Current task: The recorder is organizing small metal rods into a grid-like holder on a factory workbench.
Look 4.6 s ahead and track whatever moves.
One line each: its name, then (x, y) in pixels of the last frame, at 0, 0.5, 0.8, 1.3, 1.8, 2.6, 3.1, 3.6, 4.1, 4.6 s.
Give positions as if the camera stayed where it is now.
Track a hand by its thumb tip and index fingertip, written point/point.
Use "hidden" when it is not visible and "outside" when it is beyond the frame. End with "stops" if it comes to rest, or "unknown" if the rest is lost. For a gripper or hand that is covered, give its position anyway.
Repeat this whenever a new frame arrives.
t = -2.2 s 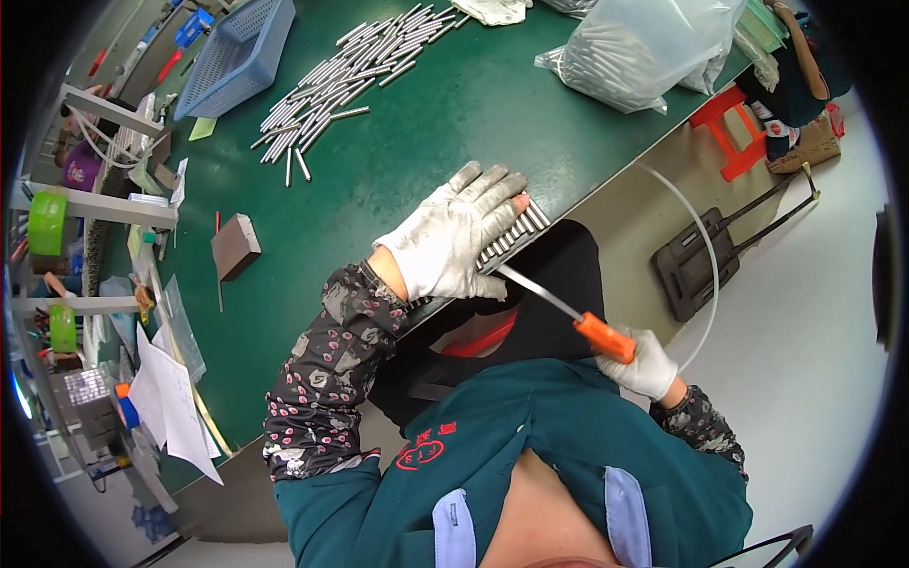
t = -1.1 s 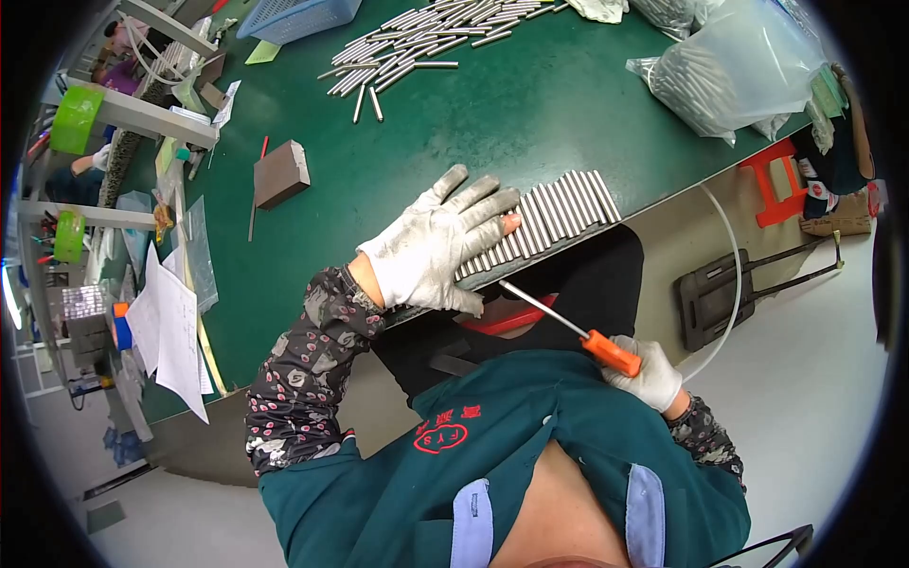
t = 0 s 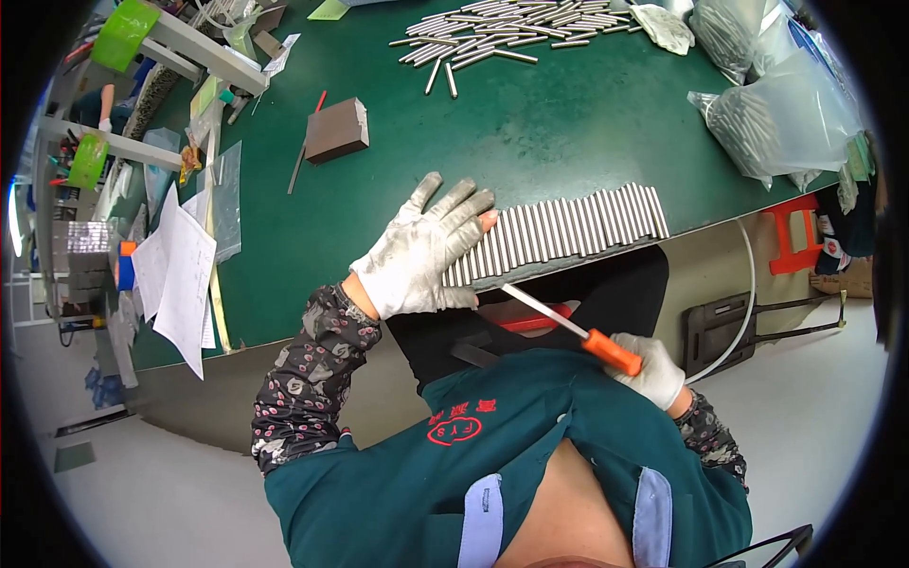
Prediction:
orange air blow gun: (611, 351) (618, 337) (610, 353) (601, 345) (638, 350) (745, 237) (660, 83) stops
bunch of metal rods: (540, 233) (538, 233) (536, 233) (535, 234) (559, 232) (562, 230) (551, 230) (547, 236) stops
left hand: (471, 312)/(498, 210) (470, 308)/(498, 211) (470, 313)/(495, 209) (470, 297)/(465, 210) (508, 308)/(527, 201) (497, 301)/(529, 217) (460, 278)/(442, 199) (461, 298)/(430, 257) (460, 294)/(426, 256) (517, 320)/(508, 246)
right hand: (606, 374)/(606, 366) (611, 366)/(612, 360) (611, 369)/(617, 362) (605, 365)/(606, 356) (632, 366)/(637, 361) (720, 267)/(716, 240) (675, 115)/(673, 84) (668, 218)/(665, 201) (673, 216)/(673, 199) (626, 288)/(636, 230)

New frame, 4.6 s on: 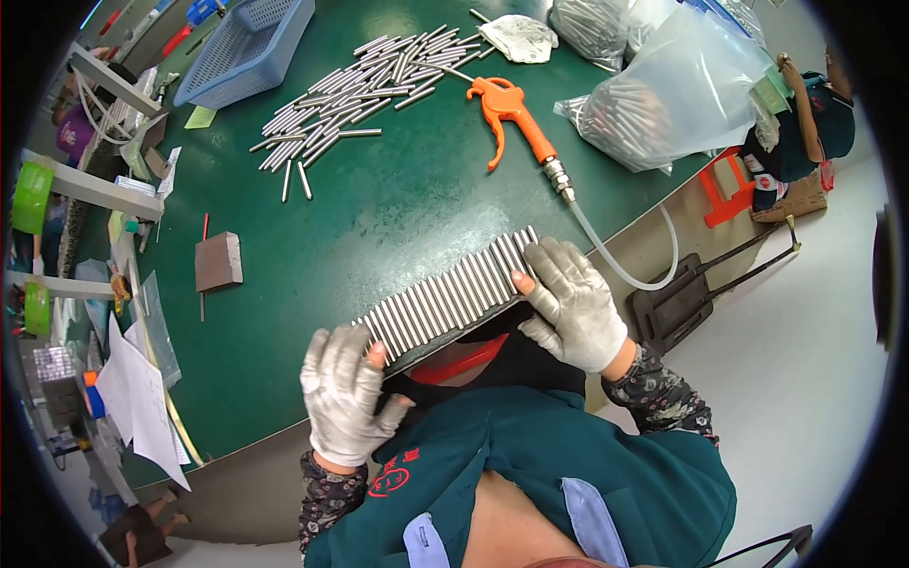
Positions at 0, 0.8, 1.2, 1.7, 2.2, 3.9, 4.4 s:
left hand: (417, 398)/(384, 338) (490, 391)/(497, 316) (505, 392)/(522, 322) (474, 395)/(479, 334) (466, 355)/(463, 292) (464, 326)/(452, 309) (470, 378)/(464, 351)
right hand: (527, 329)/(518, 275) (545, 313)/(542, 259) (534, 326)/(533, 266) (521, 339)/(510, 284) (513, 345)/(496, 295) (475, 309)/(466, 300) (477, 334)/(478, 332)

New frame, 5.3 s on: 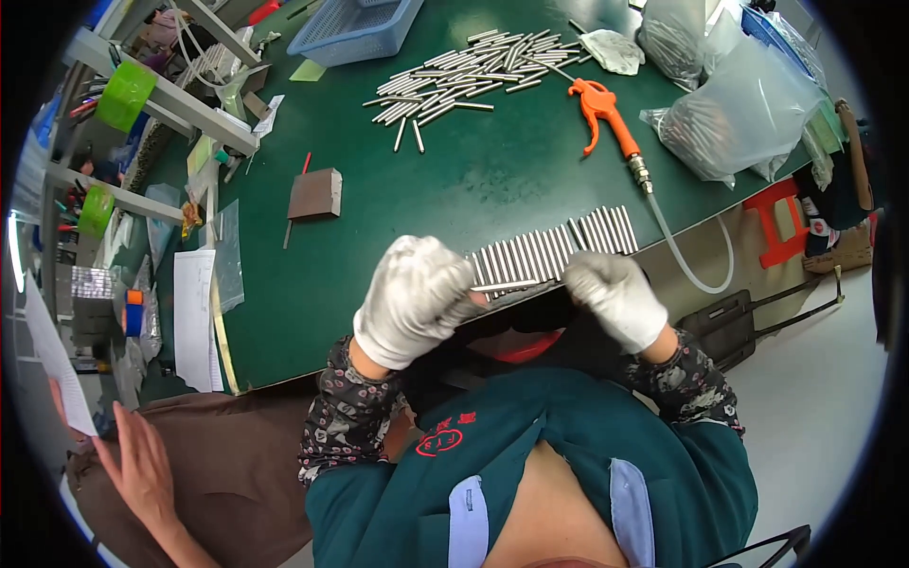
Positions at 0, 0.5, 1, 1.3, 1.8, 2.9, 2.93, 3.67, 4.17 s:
bunch of metal rods: (523, 258) (523, 258) (523, 258) (519, 269) (494, 276) (551, 262) (553, 260) (567, 254) (506, 265)
single metal rod: (504, 285) (511, 276) (581, 244) (572, 239) hidden hidden hidden hidden hidden
left hand: (492, 302)/(471, 279) (488, 280)/(478, 253) (455, 320)/(421, 261) (502, 366)/(523, 293) (477, 360)/(475, 280) (539, 306)/(526, 231) (540, 304)/(527, 231) (551, 297)/(537, 242) (447, 370)/(404, 313)
right hand: (564, 268)/(558, 282) (535, 286)/(537, 281) (592, 268)/(602, 267) (563, 311)/(570, 271) (546, 277)/(558, 217) (582, 269)/(596, 206) (583, 268)/(597, 205) (593, 265)/(603, 201) (392, 385)/(349, 313)

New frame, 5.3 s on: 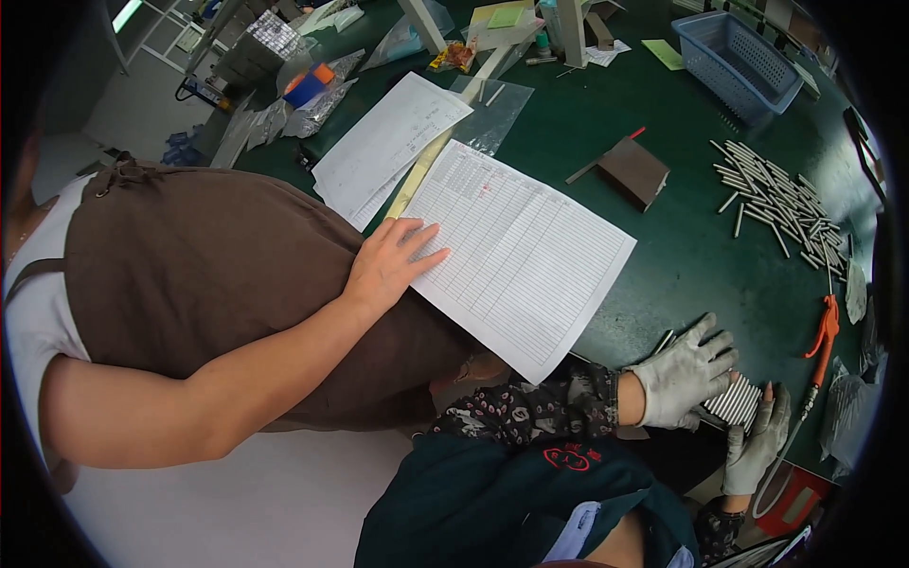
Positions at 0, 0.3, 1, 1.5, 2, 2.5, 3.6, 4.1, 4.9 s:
bunch of metal rods: (724, 396) (708, 378) (712, 380) (699, 374) (712, 374) (714, 373) (708, 378) (695, 408) (697, 414)
left hand: (694, 427)/(731, 371) (688, 408)/(717, 350) (645, 384)/(658, 333) (661, 396)/(684, 342) (685, 415)/(719, 347) (700, 389)/(714, 350) (669, 416)/(689, 394) (687, 392)/(713, 411) (704, 432)/(716, 420)
right hand: (733, 422)/(772, 386) (739, 416)/(773, 378) (767, 409)/(776, 378) (725, 393)/(738, 370) (714, 380)/(725, 367) (719, 379)/(730, 353) (690, 394)/(715, 353) (680, 420)/(697, 384) (684, 463)/(704, 388)

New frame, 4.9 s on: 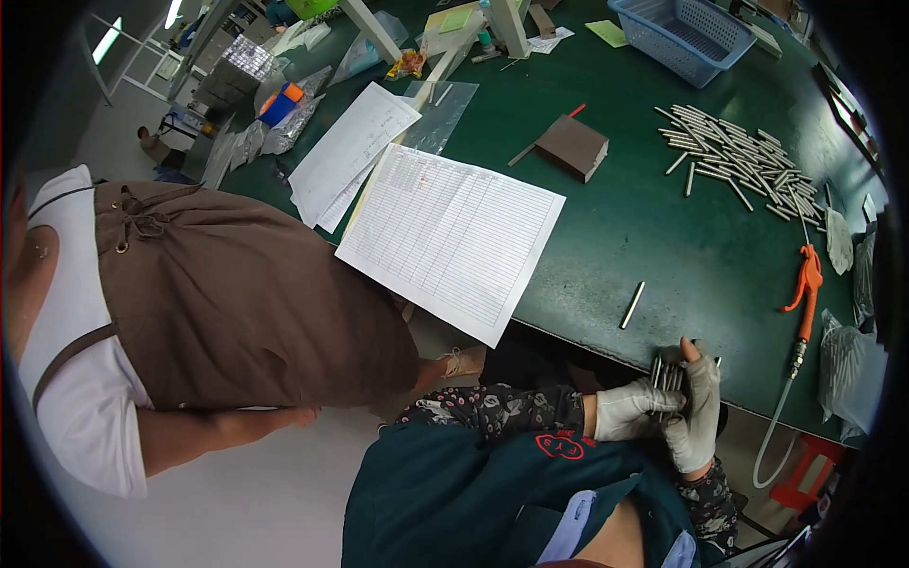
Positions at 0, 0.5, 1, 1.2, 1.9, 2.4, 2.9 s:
bunch of metal rods: (669, 381) (665, 376) (642, 385) (631, 385) hidden hidden hidden
left hand: (679, 399)/(695, 388) (665, 407)/(697, 396) (649, 416)/(685, 403) (641, 412)/(671, 398) (341, 220)/(360, 191) (641, 416)/(664, 409) (641, 419)/(668, 402)
right hand: (654, 431)/(673, 354) (639, 405)/(668, 347) (617, 397)/(647, 363) (600, 393)/(628, 365) (606, 395)/(632, 366) (594, 401)/(624, 369) (590, 436)/(622, 362)

